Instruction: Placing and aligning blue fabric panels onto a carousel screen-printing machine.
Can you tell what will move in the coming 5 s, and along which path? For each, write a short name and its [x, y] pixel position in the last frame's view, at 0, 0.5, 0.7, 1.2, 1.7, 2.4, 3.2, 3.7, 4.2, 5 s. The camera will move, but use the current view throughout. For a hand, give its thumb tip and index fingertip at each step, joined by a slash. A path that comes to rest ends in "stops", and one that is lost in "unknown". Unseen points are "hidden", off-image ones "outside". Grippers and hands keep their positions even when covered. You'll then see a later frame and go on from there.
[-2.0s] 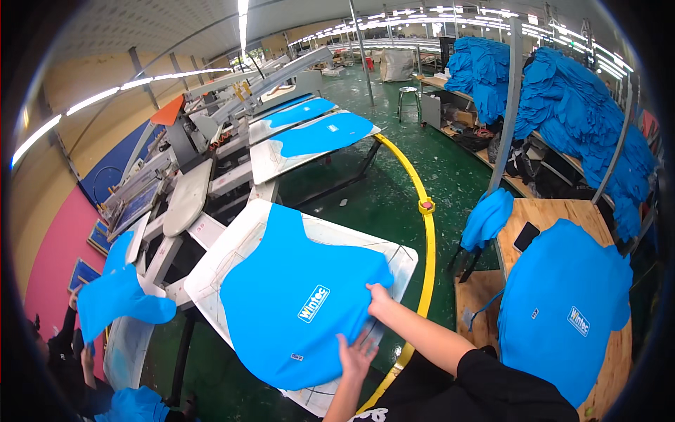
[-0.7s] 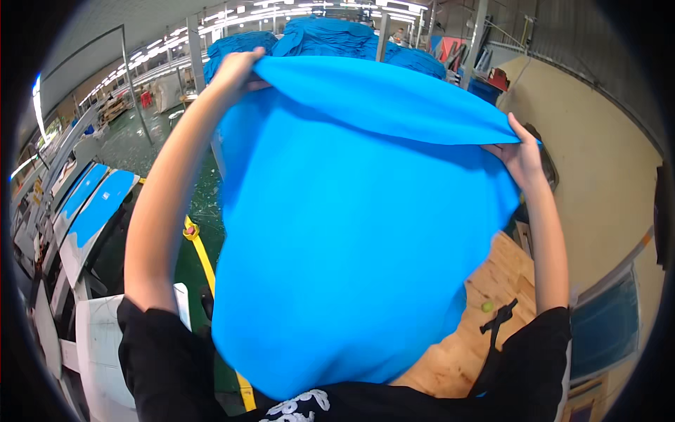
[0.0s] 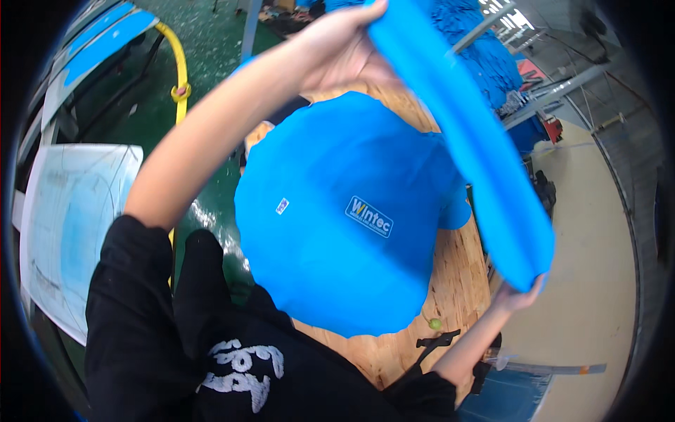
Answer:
blue Wintec fabric panel: [469, 137] [350, 209] [348, 205] [346, 208] [353, 205] stops
blue Wintec fabric panel: [109, 44] [109, 44] [109, 44] [109, 44] [109, 44] [109, 44] [109, 44] [109, 44] [83, 250] [46, 254]
left hand: [386, 3]/[414, 30] [243, 196]/[269, 202] [245, 187]/[276, 192] [232, 213]/[249, 209] [156, 281]/[205, 284] outside outside unknown
right hand: [547, 275]/[542, 254] [418, 307]/[408, 293] [433, 304]/[427, 284] [407, 318]/[404, 300] [417, 301]/[437, 304] [345, 261]/[357, 250] [347, 260]/[359, 249] [181, 234]/[182, 227] [132, 222]/[145, 234] [65, 209]/[74, 224]

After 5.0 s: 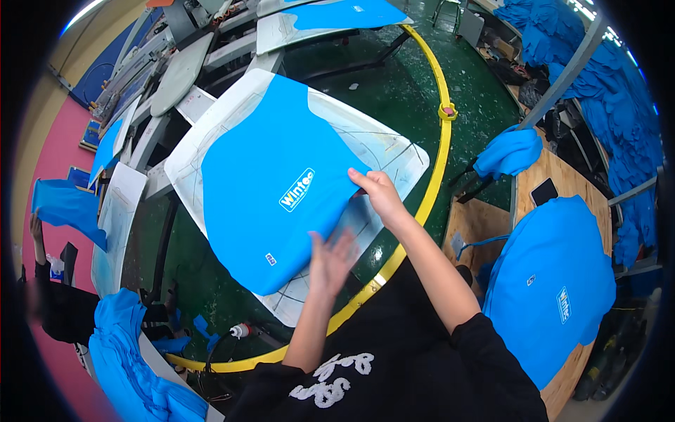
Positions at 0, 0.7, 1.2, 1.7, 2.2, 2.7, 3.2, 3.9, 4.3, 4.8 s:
blue Wintec fabric panel: [280, 190] [390, 234] [440, 309] [547, 343] [555, 329] [585, 405] [604, 267] [637, 305] [560, 302] [557, 304]
left hand: [312, 230]/[339, 228] [278, 258]/[319, 223] [432, 314]/[468, 274] [619, 344]/[617, 339] [619, 294]/[617, 310] [584, 362]/[633, 222] unknown
right hand: [348, 169]/[347, 188] [502, 271]/[493, 265] [499, 333]/[475, 370] [515, 339]/[481, 323] [539, 338]/[525, 325] outside unknown

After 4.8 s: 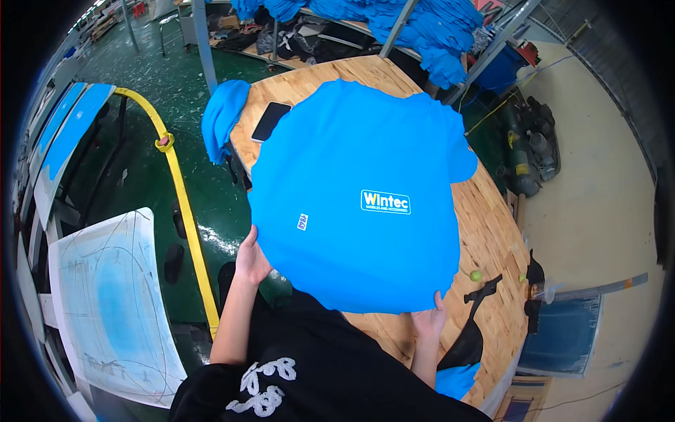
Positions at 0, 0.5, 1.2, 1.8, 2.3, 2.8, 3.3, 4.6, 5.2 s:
blue Wintec fabric panel: [361, 198] [366, 190] [356, 191] [356, 184] [355, 182] [354, 182] [362, 183] stops
left hand: [252, 224]/[275, 216] [319, 235]/[311, 209] [325, 248]/[321, 223] [321, 252]/[316, 227] [319, 257]/[314, 229] [314, 260]/[312, 231] [321, 256]/[315, 232] unknown
right hand: [441, 291]/[429, 278] [456, 207]/[458, 201] [434, 132]/[439, 131] [469, 122]/[457, 121] [484, 132]/[480, 134] [459, 117]/[462, 116] [455, 116]/[461, 105] [313, 282]/[304, 274] [249, 308]/[237, 292]

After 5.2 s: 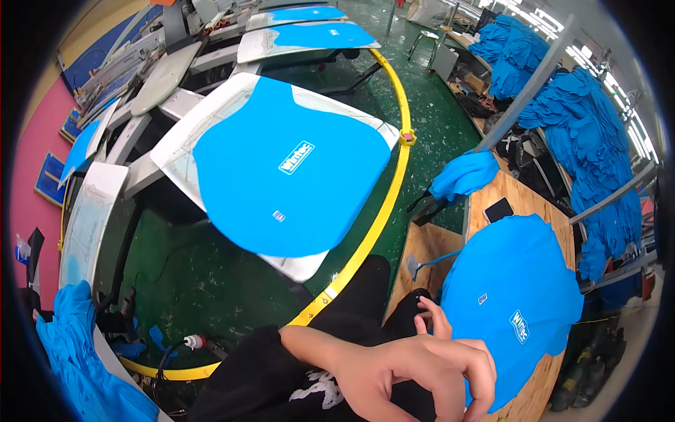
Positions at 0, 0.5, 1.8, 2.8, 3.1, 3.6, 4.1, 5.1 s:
blue Wintec fabric panel: [287, 169] [287, 169] [233, 169] [604, 277] [562, 292] [642, 280] [532, 304] [509, 310]
left hand: outside outside [142, 231]/[164, 196] unknown
right hand: [417, 318]/[423, 301] [352, 225]/[362, 223] [437, 175]/[419, 164] unknown

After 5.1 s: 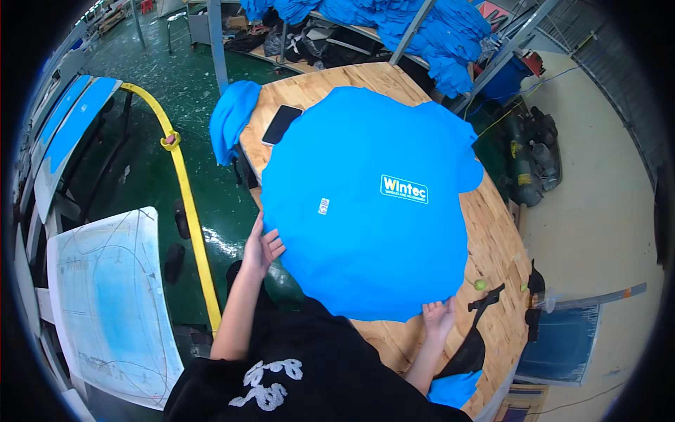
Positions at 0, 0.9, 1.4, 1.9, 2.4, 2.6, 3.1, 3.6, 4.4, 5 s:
blue Wintec fabric panel: [80, 121] [80, 121] [80, 121] [80, 121] [80, 121] [80, 121] [80, 121] [80, 121] [116, 318] [113, 316]
left hand: [261, 219]/[270, 217] outside outside outside outside outside outside [202, 295]/[204, 287] [177, 325]/[183, 326] [151, 318]/[169, 315]
right hand: [454, 296]/[444, 285] [325, 259]/[332, 241] unknown

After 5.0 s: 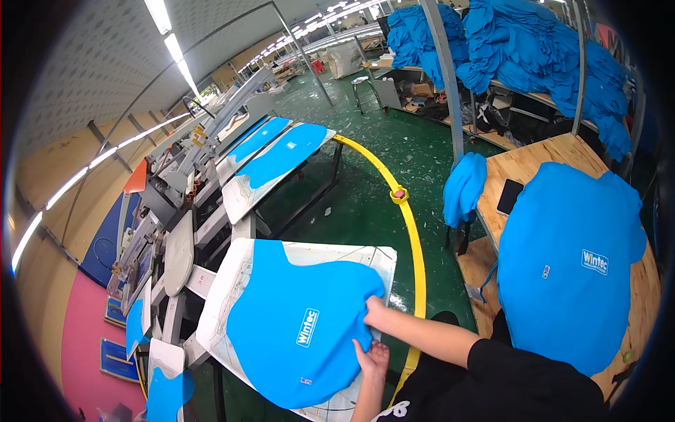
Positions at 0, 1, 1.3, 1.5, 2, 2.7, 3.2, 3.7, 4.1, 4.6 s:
blue Wintec fabric panel: [304, 325] [616, 338] [634, 330] [619, 319] [568, 305] [636, 321] [611, 190] hidden [605, 214] [575, 257]
left hand: [352, 339]/[372, 343] [525, 377]/[532, 372] [525, 333]/[538, 335] [488, 306]/[506, 294] [462, 345]/[470, 348] [389, 294]/[421, 283] [560, 43]/[553, 47] unknown
right hand: [362, 293]/[354, 292] [619, 359]/[603, 343] [610, 371]/[608, 344] [597, 339]/[595, 314] [542, 306]/[543, 310] unknown

